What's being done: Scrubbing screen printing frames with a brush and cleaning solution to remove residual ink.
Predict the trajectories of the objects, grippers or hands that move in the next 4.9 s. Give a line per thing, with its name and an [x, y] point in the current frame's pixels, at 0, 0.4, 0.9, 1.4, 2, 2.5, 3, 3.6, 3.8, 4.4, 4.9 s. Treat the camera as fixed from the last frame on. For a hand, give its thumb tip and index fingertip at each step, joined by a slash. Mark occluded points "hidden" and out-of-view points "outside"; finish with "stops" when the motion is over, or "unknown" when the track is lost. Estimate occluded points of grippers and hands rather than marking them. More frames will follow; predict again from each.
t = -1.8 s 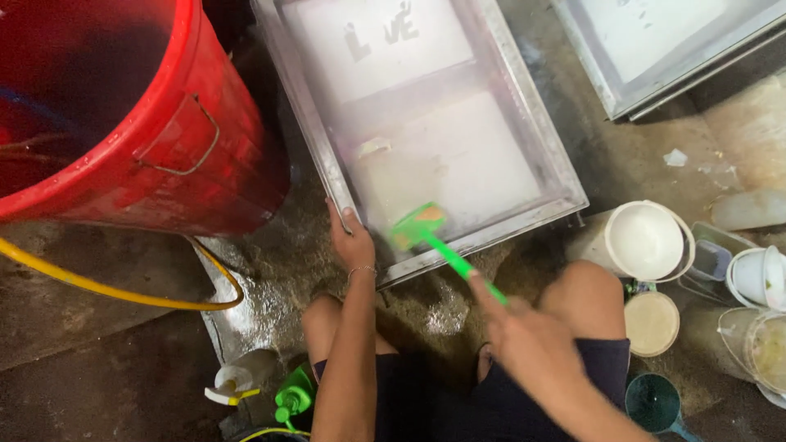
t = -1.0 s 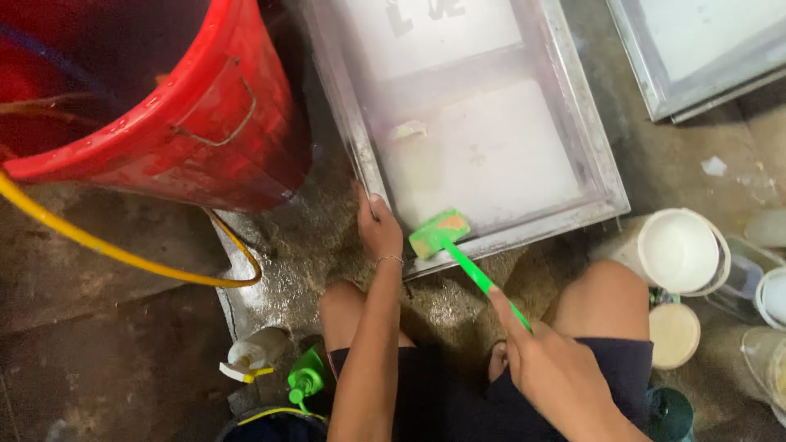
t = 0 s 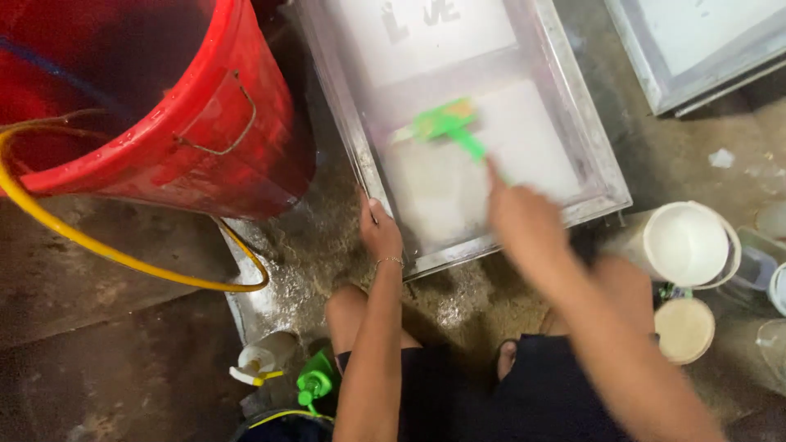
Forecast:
green long-handled scrub brush: [459, 134] [459, 117] [547, 97] [577, 168] [489, 238] [463, 229] [469, 199] [480, 107] [521, 217] [573, 157] [664, 186]
left hand: [373, 201]/[364, 191] [371, 202]/[358, 188] [370, 203]/[355, 189] [366, 203]/[351, 188] [366, 204]/[351, 191] [369, 202]/[355, 189] [371, 203]/[359, 192] [369, 203]/[357, 192] [371, 203]/[357, 190] [366, 204]/[350, 190] [359, 211]/[348, 200]
right hand: [505, 201]/[492, 164] [504, 178]/[491, 142] [578, 150]/[573, 120] [629, 239]/[606, 189] [539, 328]/[527, 273] [511, 315]/[499, 258] [521, 274]/[507, 232] [519, 162]/[506, 136] [575, 295]/[562, 246] [621, 200]/[599, 172] [714, 279]/[719, 244]

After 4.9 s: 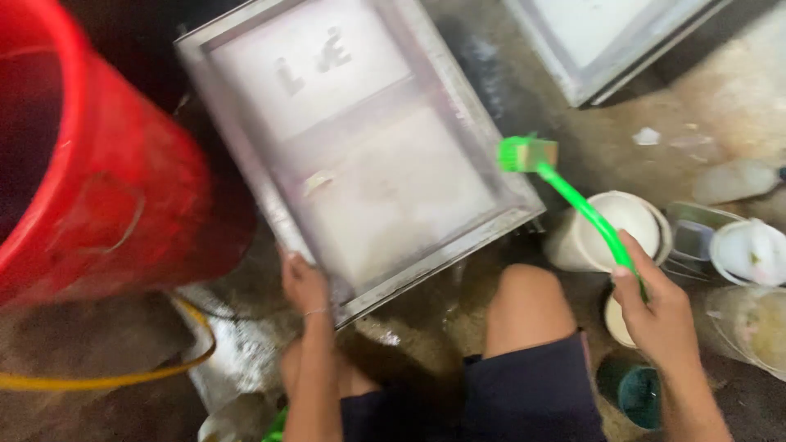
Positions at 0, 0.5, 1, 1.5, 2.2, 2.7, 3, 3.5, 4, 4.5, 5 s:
green long-handled scrub brush: [562, 187] [613, 245] [602, 244] [594, 247] [619, 244] [490, 134] [292, 103] [273, 109] [282, 115] [308, 82] [301, 55]
left hand: [293, 257]/[284, 246] [285, 254]/[272, 246] [284, 254]/[274, 249] [284, 253]/[271, 246] [289, 251]/[274, 241] [322, 243]/[298, 234] [317, 242]/[295, 234] [319, 248]/[297, 237] [329, 248]/[303, 238] stops
right hand: [621, 272]/[623, 235] [626, 268]/[623, 245] [622, 258]/[610, 244] [612, 262]/[603, 247] [650, 275]/[643, 256] [554, 182]/[539, 139] [338, 142]/[324, 115] [323, 147]/[314, 120] [324, 137]/[324, 119] [362, 112]/[347, 82] [353, 71]/[339, 52]

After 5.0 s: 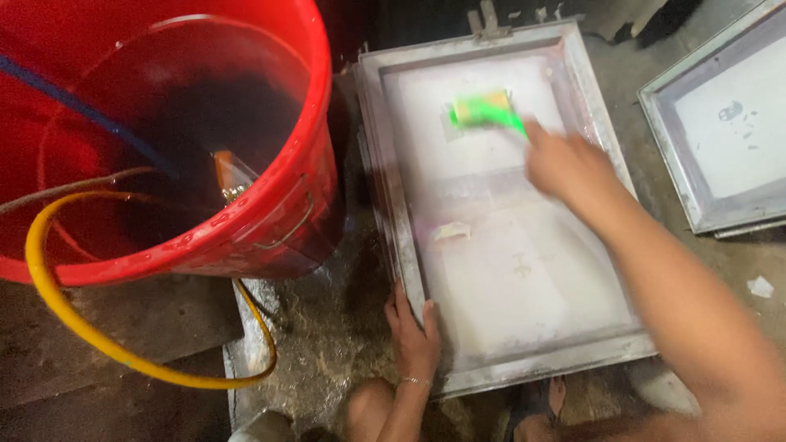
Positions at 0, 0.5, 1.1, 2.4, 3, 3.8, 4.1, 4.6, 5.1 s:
green long-handled scrub brush: [494, 115] [521, 80] [549, 85] [539, 64] [463, 75] [453, 120] [460, 172] [471, 157] [507, 161]
right hand: [548, 150]/[527, 124] [573, 113]/[550, 97] [590, 121]/[577, 99] [559, 115]/[556, 72] [505, 114]/[488, 91] [503, 173]/[469, 109] [528, 240]/[491, 189] [531, 214]/[506, 173] [569, 193]/[540, 166]

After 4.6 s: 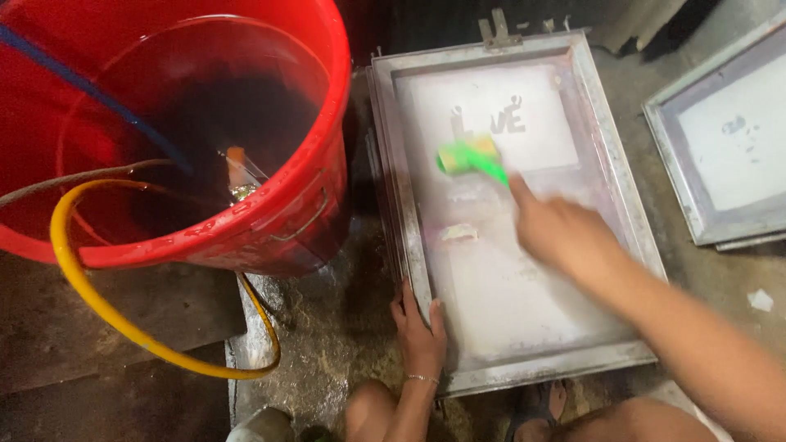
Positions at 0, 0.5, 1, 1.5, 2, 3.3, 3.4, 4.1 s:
green long-handled scrub brush: [480, 161] [516, 166] [544, 178] [563, 154] [582, 132] [533, 74] [566, 68] [463, 142]
right hand: [539, 218]/[515, 177] [577, 198]/[548, 171] [604, 230]/[584, 207] [625, 196]/[602, 171] [636, 173]/[609, 148] [559, 122]/[548, 109] [592, 111]/[584, 77] [506, 189]/[490, 163]

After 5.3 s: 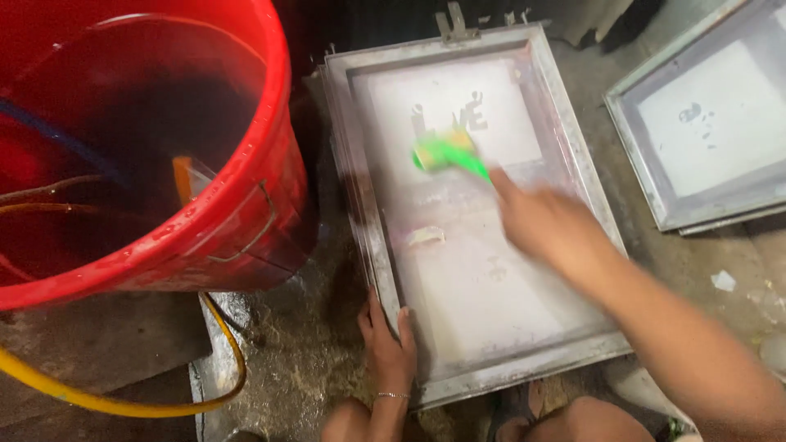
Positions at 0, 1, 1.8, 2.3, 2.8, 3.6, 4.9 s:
green long-handled scrub brush: [457, 156] [525, 156] [545, 139] [457, 80] [451, 68] [402, 75] [462, 184]
right hand: [528, 213]/[496, 176] [585, 197]/[561, 170] [592, 194]/[581, 162] [503, 144]/[481, 103] [476, 116]/[467, 82] [441, 133]/[422, 85] [515, 245]/[500, 202]

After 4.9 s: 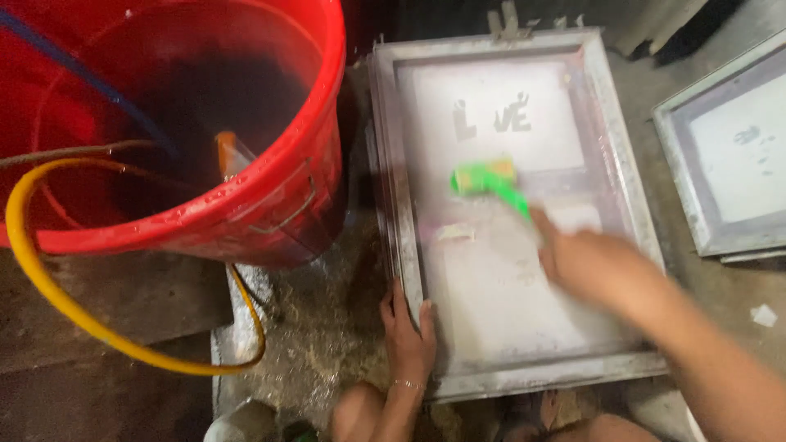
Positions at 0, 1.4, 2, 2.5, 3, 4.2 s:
green long-handled scrub brush: [496, 185] [592, 191] [581, 82] [505, 167] [473, 259] [555, 390]
left hand: [424, 302]/[397, 279] [418, 307]/[388, 282] [415, 308]/[384, 283] [415, 304]/[389, 278] [407, 302]/[387, 276] [422, 295]/[394, 268]
right hand: [545, 252]/[533, 207] [652, 255]/[635, 210] [598, 120]/[599, 87] [537, 234]/[526, 188] [492, 358]/[493, 307] outside

